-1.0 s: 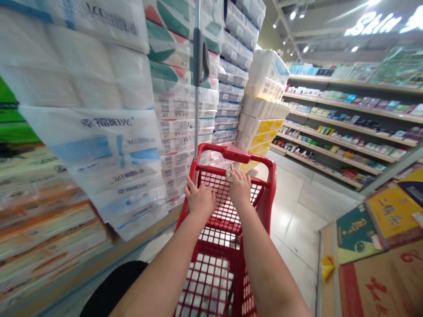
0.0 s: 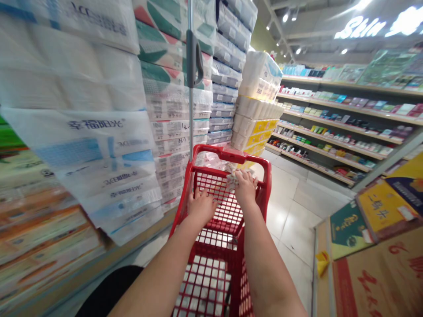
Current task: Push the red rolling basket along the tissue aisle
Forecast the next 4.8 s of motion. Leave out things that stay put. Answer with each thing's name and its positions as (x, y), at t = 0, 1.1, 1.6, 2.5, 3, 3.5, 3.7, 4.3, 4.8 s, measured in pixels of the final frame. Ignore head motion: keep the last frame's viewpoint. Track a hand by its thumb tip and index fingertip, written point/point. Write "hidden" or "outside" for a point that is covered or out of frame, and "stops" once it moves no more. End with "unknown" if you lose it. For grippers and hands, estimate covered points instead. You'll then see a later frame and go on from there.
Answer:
red shopping cart: (217, 229) (216, 235) (197, 246) stops
patterned cleaning cloth: (235, 178) (228, 176) (229, 178) (231, 178) (232, 180) (222, 181) (179, 207) (151, 244) (120, 288)
smartphone: hidden outside outside outside (50, 238) (60, 240) (82, 235) (113, 230) (90, 231)
left hand: (216, 202)/(214, 199) (216, 199)/(215, 195) outside outside (66, 266)/outside (77, 266)/outside (95, 261)/outside (115, 259)/(39, 254) (105, 258)/outside
right hand: (236, 183)/(232, 172) (232, 183)/(231, 179) (232, 185)/(231, 179) (233, 185)/(232, 181) (234, 185)/(234, 182) (222, 186)/(223, 182) (183, 209)/(185, 179) (159, 247)/(137, 212) outside/(68, 293)

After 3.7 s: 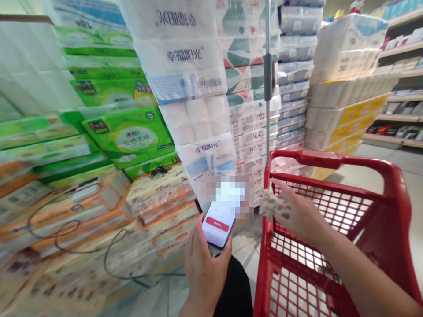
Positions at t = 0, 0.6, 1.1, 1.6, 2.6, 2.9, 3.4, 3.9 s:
patterned cleaning cloth: (274, 207) (261, 234) (247, 260) (248, 262) (247, 261) (246, 260) stops
smartphone: (221, 216) (236, 216) (225, 214) (227, 215) (226, 216) (231, 216) (229, 216) (225, 216)
left hand: (225, 235)/(197, 222) (236, 238)/(212, 222) (231, 235)/(200, 219) (232, 236)/(202, 220) (231, 236)/(201, 222) (235, 239)/(208, 223) (233, 238)/(205, 222) (230, 238)/(200, 222)
right hand: (277, 210)/(274, 182) (265, 239)/(246, 206) (255, 289)/(222, 250) (255, 269)/(229, 230) (253, 273)/(227, 236) (251, 277)/(223, 241) (254, 278)/(224, 241) (249, 280)/(223, 243)

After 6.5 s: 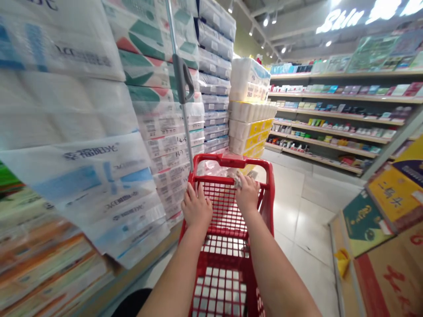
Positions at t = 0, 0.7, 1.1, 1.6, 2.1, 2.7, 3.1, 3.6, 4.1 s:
red shopping cart: (224, 234) (214, 237) (216, 238) (222, 238) (225, 239) (221, 245) stops
patterned cleaning cloth: (238, 181) (221, 184) (220, 192) (224, 194) (219, 192) (207, 193) (205, 189) (201, 201) (213, 193)
left hand: (206, 200)/(199, 185) (205, 203)/(202, 197) (212, 209)/(210, 203) (218, 221)/(215, 207) (218, 218)/(213, 210) (217, 223)/(214, 210) (215, 220)/(210, 214) (217, 221)/(210, 213) (219, 216)/(209, 214)
right hand: (241, 188)/(238, 174) (222, 192)/(216, 186) (221, 196)/(215, 195) (227, 197)/(221, 195) (224, 195)/(217, 192) (207, 201)/(203, 193) (210, 198)/(201, 193) (211, 201)/(199, 198) (218, 198)/(208, 195)

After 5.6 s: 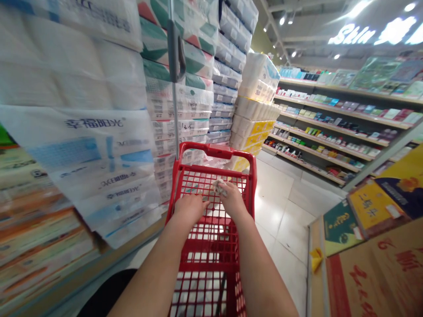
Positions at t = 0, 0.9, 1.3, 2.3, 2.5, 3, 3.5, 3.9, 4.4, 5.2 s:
patterned cleaning cloth: (219, 188) (232, 180) (221, 181) (208, 186) (213, 182) (208, 196) (208, 196) (197, 187) (201, 184) (214, 188)
left hand: (209, 201)/(200, 203) (205, 201)/(197, 202) (206, 198)/(196, 202) (205, 199)/(196, 202) (205, 200)/(195, 198) (200, 201)/(201, 188) (197, 200)/(198, 185) (217, 199)/(217, 182) (199, 196)/(208, 186) (207, 199)/(215, 189)
right hand: (224, 194)/(217, 184) (232, 189)/(230, 178) (228, 189)/(221, 179) (216, 192)/(210, 182) (214, 189)/(214, 180) (219, 190)/(216, 188) (222, 194)/(221, 188) stops

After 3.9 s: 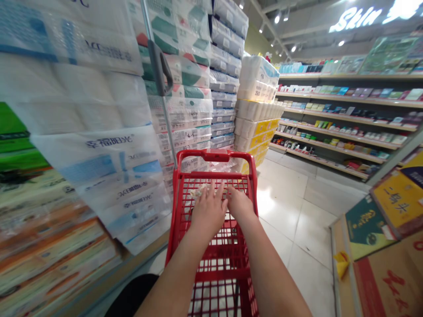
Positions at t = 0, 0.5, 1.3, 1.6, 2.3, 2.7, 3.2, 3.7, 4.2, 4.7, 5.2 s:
patterned cleaning cloth: (202, 191) (206, 188) (219, 191) (220, 192) (193, 207) (216, 213) (208, 206) (187, 195) (204, 201) (218, 206) (218, 209)
left hand: (222, 202)/(221, 185) (205, 200)/(213, 190) (213, 202)/(220, 192) (217, 205)/(223, 197) (189, 233)/(203, 214) (204, 230)/(218, 217) (197, 223)/(208, 211) (182, 211)/(191, 199) (201, 223)/(211, 204) (205, 197)/(202, 188) (207, 211)/(203, 208)

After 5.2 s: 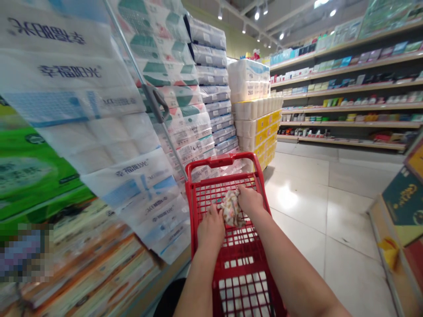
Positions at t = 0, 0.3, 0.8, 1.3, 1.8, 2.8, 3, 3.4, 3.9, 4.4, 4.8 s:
red shopping cart: (235, 238) (236, 237) (235, 233) (233, 233) (233, 232) (234, 232) (234, 234) (236, 235) (243, 232) (249, 227) (249, 226)
patterned cleaning cloth: (231, 209) (234, 208) (245, 195) (238, 196) (241, 193) (239, 194) (234, 199) (239, 200) (248, 200) (253, 194) (249, 201)
left hand: (220, 212)/(217, 210) (219, 212)/(219, 204) (222, 212)/(225, 203) (223, 209)/(223, 202) (222, 210)/(223, 201) (223, 210)/(223, 200) (224, 208)/(224, 200) (227, 205)/(226, 200) (236, 204)/(235, 198) (241, 200)/(241, 193) (241, 200)/(241, 193)
right hand: (242, 194)/(238, 189) (240, 187)/(238, 183) (247, 206)/(238, 198) (247, 205)/(236, 194) (248, 208)/(238, 195) (242, 207)/(233, 199) (240, 209)/(231, 201) (243, 214)/(232, 200) (250, 208)/(244, 199) (256, 205)/(251, 190) (257, 210)/(244, 197)

